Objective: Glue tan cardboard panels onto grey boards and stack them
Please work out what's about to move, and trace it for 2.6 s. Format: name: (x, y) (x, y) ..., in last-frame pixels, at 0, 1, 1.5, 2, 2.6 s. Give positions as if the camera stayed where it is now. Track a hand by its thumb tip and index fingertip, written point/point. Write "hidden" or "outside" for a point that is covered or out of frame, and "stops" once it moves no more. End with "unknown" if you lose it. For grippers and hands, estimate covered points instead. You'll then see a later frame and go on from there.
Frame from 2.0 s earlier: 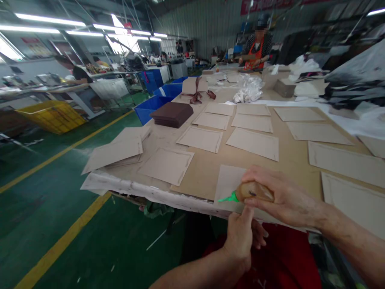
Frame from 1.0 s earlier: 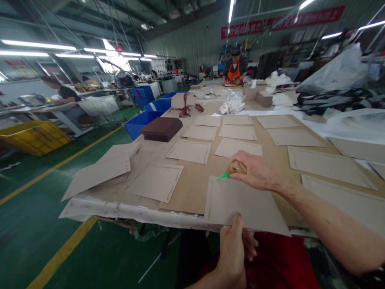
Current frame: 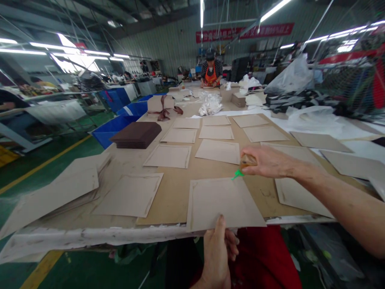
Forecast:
glue bottle with green nozzle: (246, 163) (255, 164) (260, 168) (284, 192) (303, 210)
right hand: (243, 170)/(244, 163) (251, 170)/(252, 163) (259, 177)/(259, 167) (276, 199)/(274, 190) (300, 220)/(291, 203)

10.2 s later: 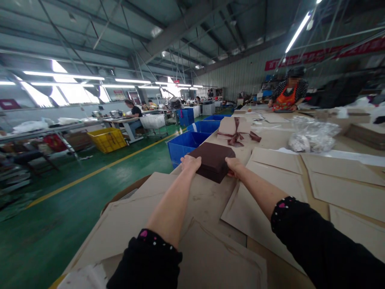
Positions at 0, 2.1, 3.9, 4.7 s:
tan cardboard panel: (217, 261) (217, 261) (219, 284) hidden

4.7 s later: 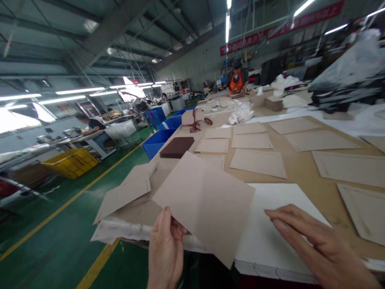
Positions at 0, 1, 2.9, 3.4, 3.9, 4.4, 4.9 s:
tan cardboard panel: (205, 203) (287, 233) (266, 203) (266, 202) (266, 203) (266, 203) (271, 211)
stack of grey boards with brown backs: (277, 229) (272, 248) stops
left hand: (170, 207)/(174, 216) (217, 222)/(210, 205) (232, 202)/(233, 196) unknown
right hand: (275, 225)/(261, 210) (355, 236)/(352, 227) (308, 205)/(306, 200) (306, 200)/(304, 199) (305, 200)/(305, 200) (306, 201)/(305, 201) (306, 213)/(275, 198)

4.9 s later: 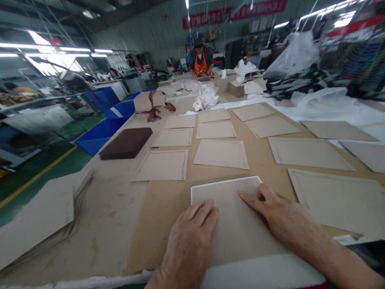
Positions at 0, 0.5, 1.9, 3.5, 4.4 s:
tan cardboard panel: (237, 221) (239, 216) (231, 211) (125, 231) (125, 231)
tan cardboard panel: (162, 165) (162, 165) (162, 165) (168, 148) (236, 224)
grey board: (241, 230) (241, 230) (234, 226) (122, 241) (122, 241)
left hand: (211, 227)/(219, 212) (220, 241)/(215, 214) (181, 252)/(159, 220) (110, 285)/outside (173, 251)/(173, 254)
right hand: (267, 207)/(240, 195) (262, 181)/(257, 178) (248, 160)/(250, 156) (182, 124)/(184, 145) unknown

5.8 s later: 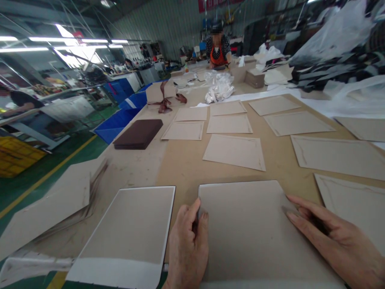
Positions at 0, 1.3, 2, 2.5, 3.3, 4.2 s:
tan cardboard panel: (250, 233) (244, 227) (243, 227) (250, 224) (213, 232) (134, 239)
grey board: (253, 243) (253, 243) (253, 243) (253, 243) (226, 233) (142, 245)
left hand: (204, 213)/(202, 201) (205, 214)/(201, 199) (222, 233)/(230, 217) (231, 252)/(228, 222) outside/(138, 249) (101, 271)/(105, 260)
right hand: (291, 214)/(287, 200) (286, 209)/(279, 198) (273, 224)/(242, 206) (275, 184)/(269, 179) (236, 167)/(242, 166) (164, 202)/(169, 195)

